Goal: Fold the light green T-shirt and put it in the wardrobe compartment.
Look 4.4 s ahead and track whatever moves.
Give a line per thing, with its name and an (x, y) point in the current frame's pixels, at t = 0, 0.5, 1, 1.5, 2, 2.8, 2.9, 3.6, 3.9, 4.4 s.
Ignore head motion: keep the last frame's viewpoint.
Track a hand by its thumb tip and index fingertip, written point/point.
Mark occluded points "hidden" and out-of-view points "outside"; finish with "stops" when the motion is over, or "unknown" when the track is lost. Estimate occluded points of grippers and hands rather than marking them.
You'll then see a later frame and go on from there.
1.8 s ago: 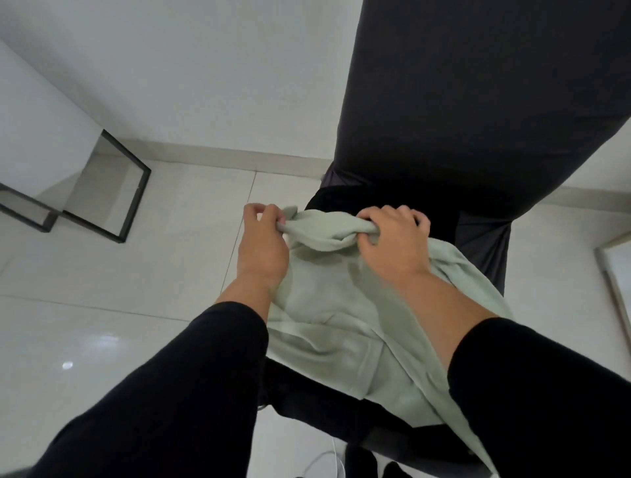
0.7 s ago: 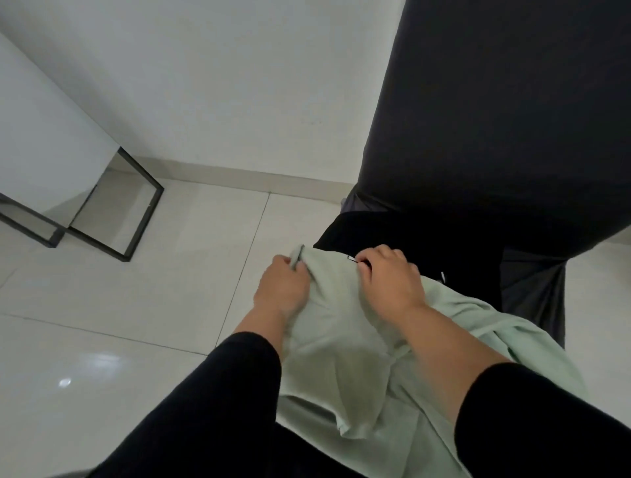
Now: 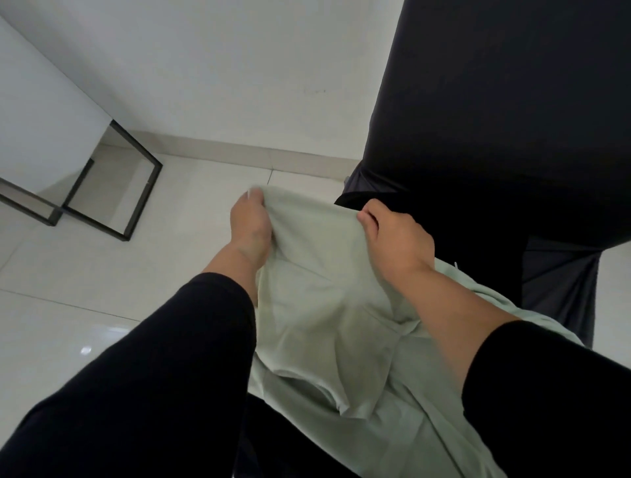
light green T-shirt: (389, 340) (410, 365) (440, 402) (485, 434) (435, 389) (491, 399) (469, 338) (462, 326) (446, 330) (444, 336)
left hand: (259, 198)/(270, 200) (305, 254)/(284, 223) (502, 337)/(493, 324) (558, 378)/(532, 353) (530, 435)/(539, 428) (538, 298)/(543, 297) (551, 277)/(562, 273) (460, 316)/(450, 281) (390, 403)/(370, 355) (374, 396)/(342, 337)
right hand: (364, 205)/(368, 215) (411, 282)/(392, 244) (595, 398)/(581, 355) outside outside outside outside (553, 345)/(531, 313) (474, 389)/(455, 353) (438, 335)/(431, 339)

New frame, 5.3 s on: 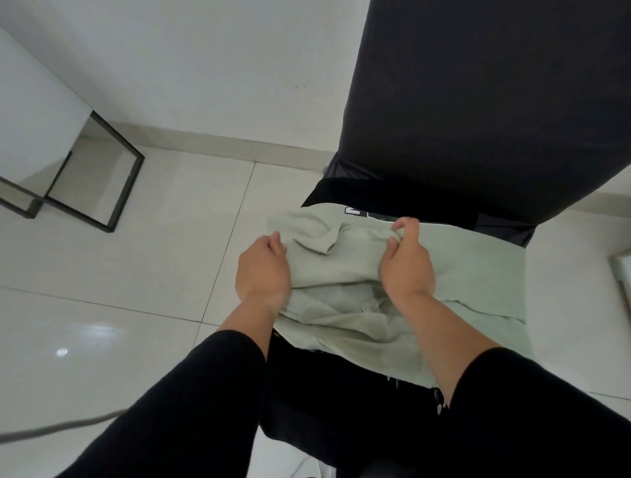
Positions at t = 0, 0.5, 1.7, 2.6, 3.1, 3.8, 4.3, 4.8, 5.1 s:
light green T-shirt: (380, 291) (374, 286) (392, 301) (394, 330) (391, 325) (377, 289) (372, 282) (400, 284) (411, 286)
left hand: (272, 231)/(282, 252) (292, 228)/(293, 246) (249, 322)/(254, 291) (280, 390)/(262, 400) (248, 370)/(250, 357) (280, 254)/(280, 252) (276, 234)/(290, 228) (272, 263)/(265, 253) (268, 259)/(268, 256)
right hand: (396, 237)/(396, 229) (391, 263)/(373, 246) (322, 306)/(325, 275) (346, 393)/(337, 362) (345, 354)/(326, 342) (368, 253)/(373, 274) (383, 246)/(371, 235) (359, 294)/(339, 292) (368, 270)/(371, 253)

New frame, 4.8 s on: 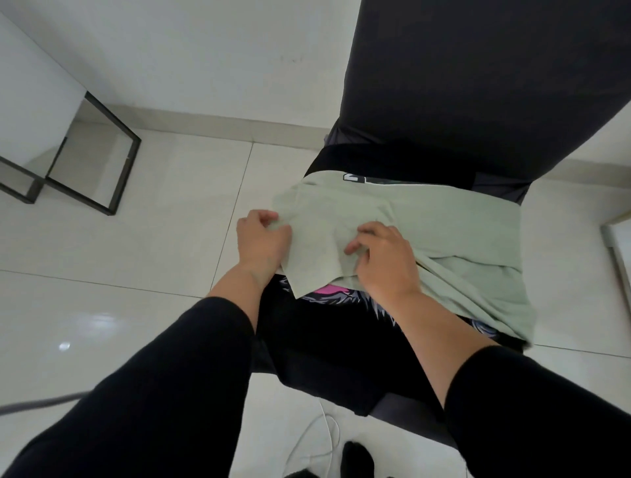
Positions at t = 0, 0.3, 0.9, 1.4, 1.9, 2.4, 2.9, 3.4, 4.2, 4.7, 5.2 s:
light green T-shirt: (404, 237) (415, 239) (390, 249) (379, 250) (380, 251) (379, 250) (391, 247) (407, 248) (423, 251) (410, 237) (412, 234)
left hand: (281, 222)/(273, 214) (277, 220)/(276, 217) (246, 259)/(251, 269) (242, 247)/(241, 248) (225, 259)/(237, 254) (225, 248)/(223, 255) (358, 240)/(370, 234) (504, 326)/(498, 306) (547, 254)/(527, 255) (512, 224)/(496, 223) (496, 235)/(486, 228)
right hand: (365, 248)/(346, 248) (373, 226)/(376, 211) (289, 268)/(284, 253) (271, 256)/(273, 248) (281, 268)/(282, 267) (300, 276)/(277, 256) (435, 275)/(424, 265) (526, 342)/(525, 318) (606, 306)/(580, 285) (576, 257)/(568, 230) (531, 278)/(514, 269)

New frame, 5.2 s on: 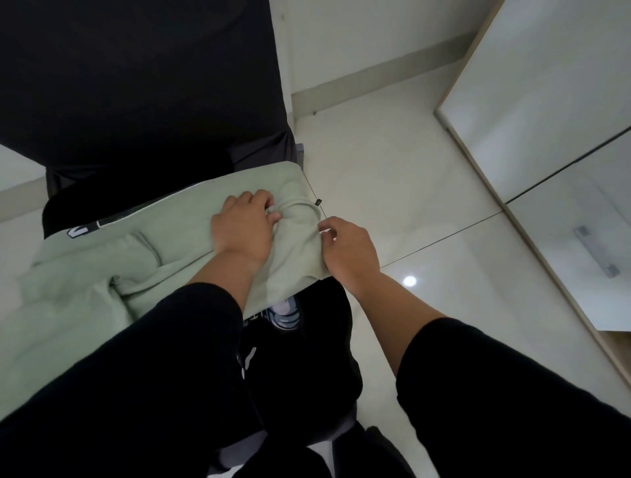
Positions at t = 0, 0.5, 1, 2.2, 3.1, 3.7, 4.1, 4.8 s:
light green T-shirt: (182, 256) (184, 273) (159, 279) (155, 276) (137, 298) (160, 260) (165, 265) (130, 313)
left hand: (274, 207)/(268, 202) (162, 244)/(165, 242) (270, 302)/(257, 292) (204, 283)/(213, 272) outside (60, 276)/(49, 246) outside/(59, 250) outside
right hand: (327, 231)/(315, 227) (249, 238)/(225, 213) (342, 243)/(339, 250) (315, 260)/(303, 221) (44, 407)/(13, 334) (118, 249)/(91, 262) outside/(8, 273) outside

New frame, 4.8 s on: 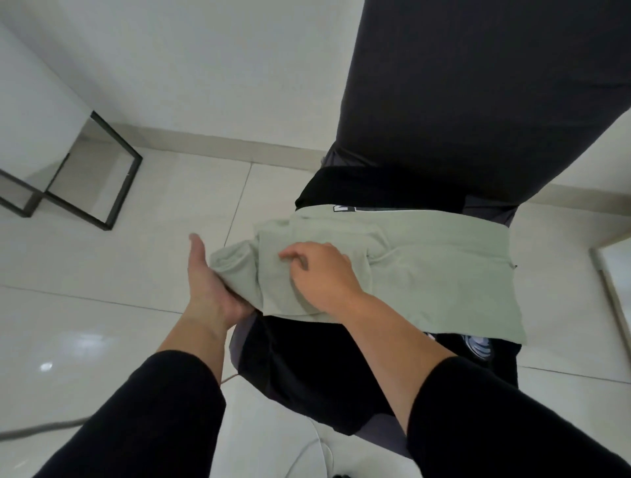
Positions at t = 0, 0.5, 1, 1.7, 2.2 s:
light green T-shirt: (385, 271) (366, 266) (346, 262) (359, 242) (364, 250)
left hand: (208, 230)/(268, 244) (257, 240)/(265, 254) (256, 185)/(260, 198) (246, 162)/(244, 181) (265, 188)/(260, 198)
right hand: (294, 255)/(277, 251) (303, 210)/(292, 206) (285, 194)/(290, 207) (293, 176)/(296, 183) (293, 194)/(292, 196)

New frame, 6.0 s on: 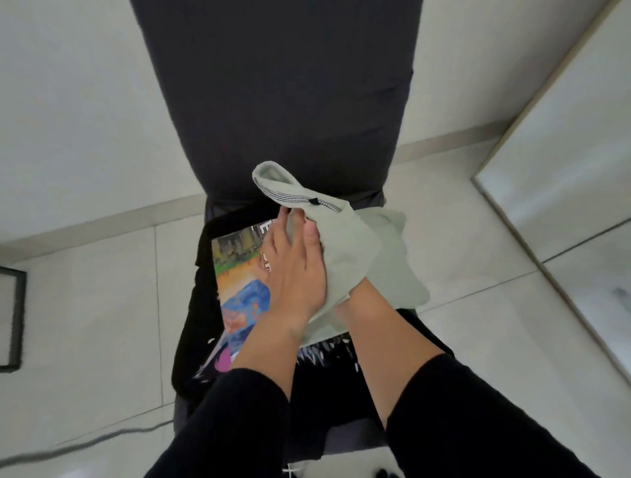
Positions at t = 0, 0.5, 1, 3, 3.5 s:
light green T-shirt: (330, 261) (356, 269) (351, 266) hidden hidden
left hand: (306, 223)/(296, 200) (426, 259)/(415, 235) (406, 262)/(405, 239) unknown

